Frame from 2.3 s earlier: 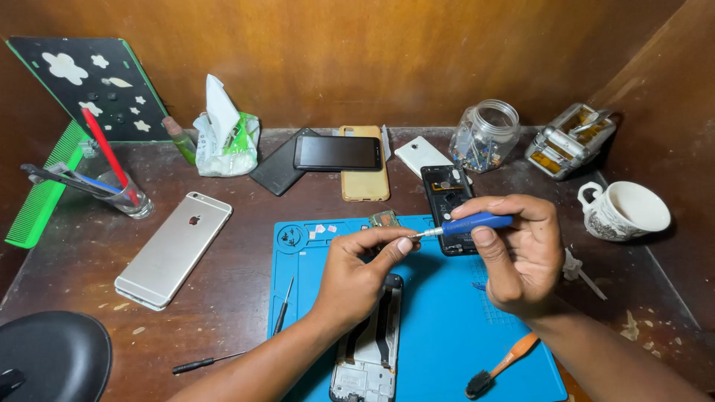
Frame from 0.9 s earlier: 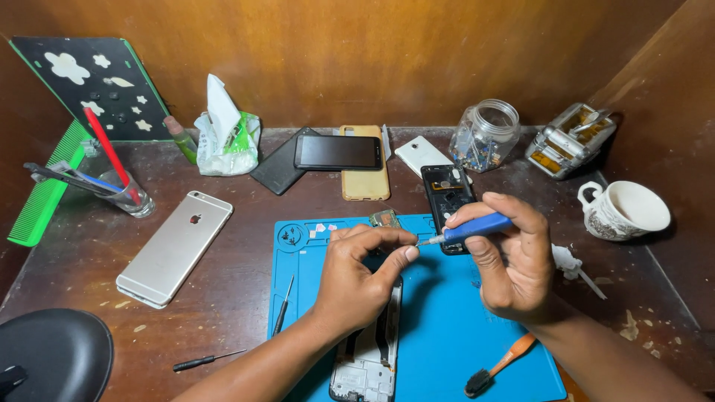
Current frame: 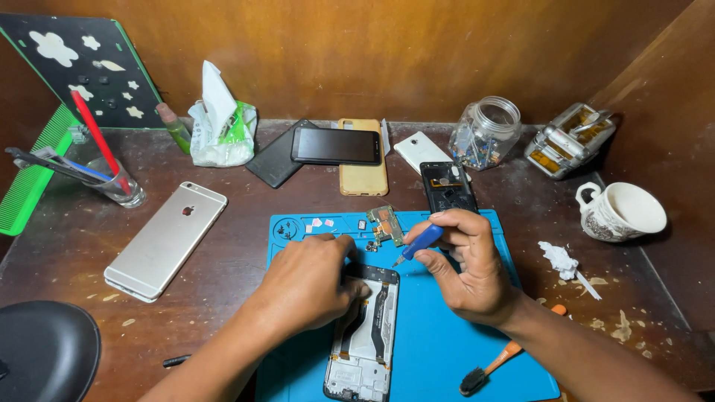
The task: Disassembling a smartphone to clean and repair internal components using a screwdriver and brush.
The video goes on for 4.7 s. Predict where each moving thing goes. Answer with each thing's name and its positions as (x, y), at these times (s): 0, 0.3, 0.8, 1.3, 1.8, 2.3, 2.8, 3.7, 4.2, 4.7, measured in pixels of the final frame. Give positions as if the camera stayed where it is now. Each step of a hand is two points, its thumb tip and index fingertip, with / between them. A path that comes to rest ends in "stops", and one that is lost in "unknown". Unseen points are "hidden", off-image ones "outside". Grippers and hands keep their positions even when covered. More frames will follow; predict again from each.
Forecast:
blue-handled screwdriver: (419, 243) (423, 243) (443, 236) (446, 237) (440, 234) (440, 236) (444, 245) (426, 253) stops
opened smartphone frame with ribbon cables: (364, 333) (364, 335) (373, 334) (393, 320) (393, 322) (394, 322) (393, 321) (394, 329) stops
left hand: (356, 283)/(349, 258) (349, 278)/(354, 256) (364, 276)/(368, 261) (399, 272)/(412, 262) (403, 272)/(414, 253) (404, 274)/(415, 253) (402, 273)/(413, 254) (410, 267)/(400, 275) (411, 270)/(406, 277) (411, 270)/(407, 274)
right hand: (423, 250)/(434, 219) (431, 250)/(442, 216) (447, 247)/(471, 216) (447, 250)/(475, 219) (443, 246)/(468, 215) (440, 249)/(467, 220) (430, 261)/(474, 229) (435, 264)/(430, 235) (433, 273)/(440, 244) (448, 281)/(437, 241)

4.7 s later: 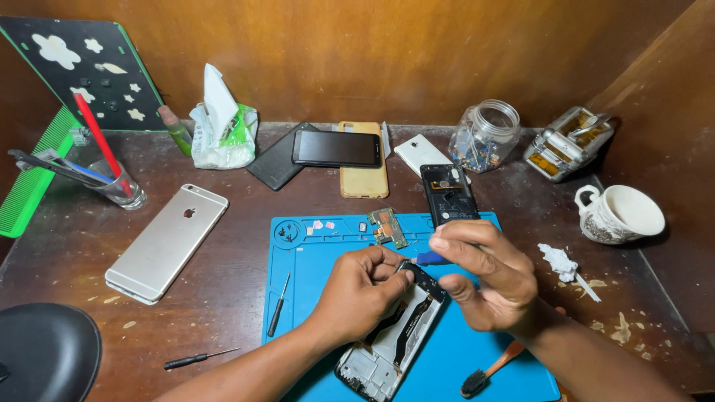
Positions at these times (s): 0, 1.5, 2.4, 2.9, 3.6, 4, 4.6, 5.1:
right hand: (448, 282)/(438, 243) (451, 269)/(435, 241) (438, 274)/(440, 247) (434, 281)/(441, 249) (434, 280)/(443, 248) (445, 275)/(441, 254) (438, 274)/(441, 252) (450, 282)/(437, 252)

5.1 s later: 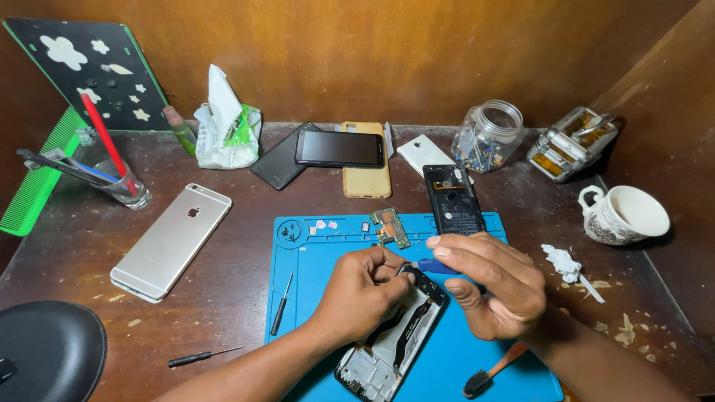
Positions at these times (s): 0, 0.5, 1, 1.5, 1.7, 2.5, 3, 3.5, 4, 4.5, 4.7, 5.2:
blue-handled screwdriver: (435, 266) (426, 267) (426, 266) (437, 256) (477, 218) (446, 224) (453, 250) (447, 262) (439, 270) (449, 264) stops
opened smartphone frame with ribbon cables: (393, 335) (393, 335) (394, 337) (391, 331) (382, 325) (381, 325) (385, 327) stops
left hand: (413, 274)/(405, 280) (412, 276)/(403, 283) (412, 276)/(407, 282) (409, 268)/(409, 272) (390, 262)/(395, 240) (387, 260)/(395, 261) (409, 266)/(411, 265) (410, 265)/(412, 267) (413, 267)/(411, 269) (414, 270)/(415, 270) stops
right hand: (452, 282)/(440, 252) (439, 275)/(436, 259) (434, 279)/(434, 259) (444, 266)/(445, 241) (483, 214)/(484, 190) (442, 225)/(440, 210) (461, 256)/(467, 231) (452, 275)/(457, 250) (446, 287)/(454, 267) (460, 277)/(465, 253) (463, 273)/(468, 251) (464, 273)/(463, 248)

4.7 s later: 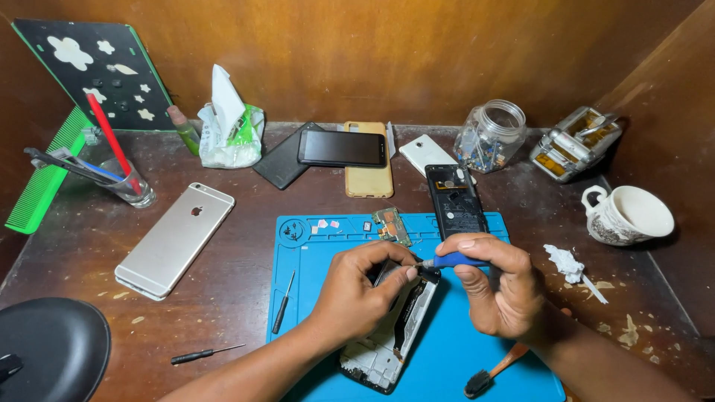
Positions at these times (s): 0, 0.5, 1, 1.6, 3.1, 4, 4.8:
blue-handled screwdriver: (450, 260) (449, 261) (451, 258) (435, 265) (427, 266) stops
left hand: (415, 268)/(415, 268) (415, 270)/(417, 270) (419, 275)/(417, 256) (401, 271)/(405, 234) (399, 270)/(407, 240) (401, 271)/(408, 248) (401, 261)/(408, 250)
right hand: (464, 272)/(469, 249) (464, 272)/(463, 246) (459, 271)/(469, 237) (443, 276)/(445, 254) (443, 297)/(436, 253) (443, 276)/(431, 258) (438, 282)/(434, 259)

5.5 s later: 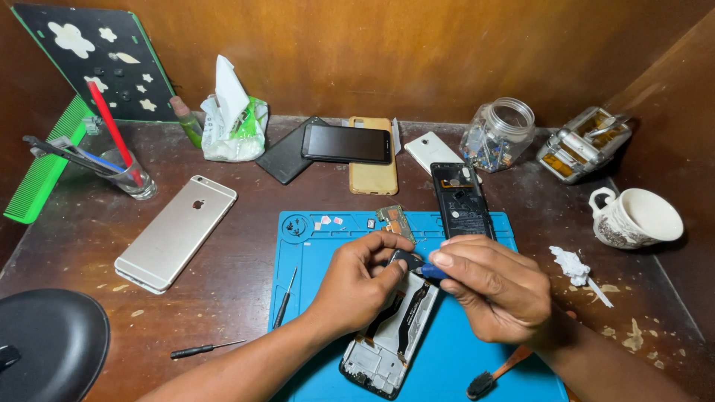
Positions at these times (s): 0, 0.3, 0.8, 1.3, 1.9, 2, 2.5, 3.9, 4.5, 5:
right hand: (445, 282)/(442, 261) (456, 283)/(437, 257) (440, 283)/(442, 257) (439, 290)/(440, 261) (455, 287)/(442, 254) (453, 284)/(443, 255) (444, 282)/(442, 251) (429, 274)/(446, 252) (435, 286)/(438, 264) (437, 288)/(449, 267)

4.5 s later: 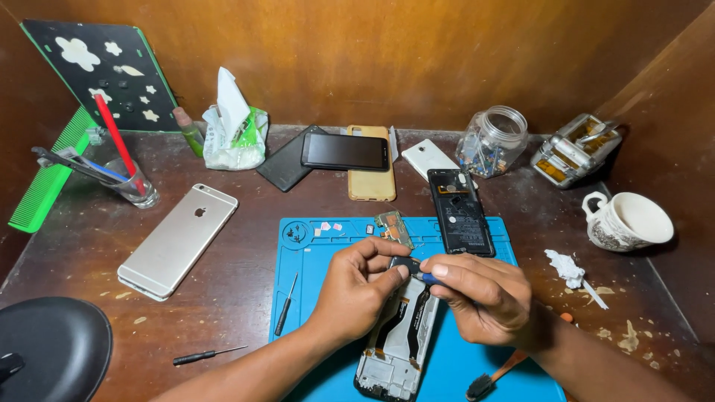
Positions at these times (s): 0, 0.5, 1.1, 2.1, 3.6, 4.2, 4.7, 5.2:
blue-handled screwdriver: (430, 278) (438, 280) (443, 279) (454, 223) (469, 253) (461, 272) (457, 279) (462, 281)
opened smartphone frame with ribbon cables: (397, 329) (403, 331) (402, 331) (374, 345) (370, 353) stops
left hand: (407, 268)/(409, 257) (407, 269)/(411, 257) (407, 267)/(411, 256) (401, 286)/(409, 286) (403, 293)/(405, 290) stops
right hand: (434, 290)/(437, 269) (437, 292)/(447, 271) (434, 289)/(448, 268) (447, 230)/(448, 208) (453, 259)/(467, 256) (459, 280)/(428, 254) (454, 288)/(432, 270) (458, 291)/(436, 262)

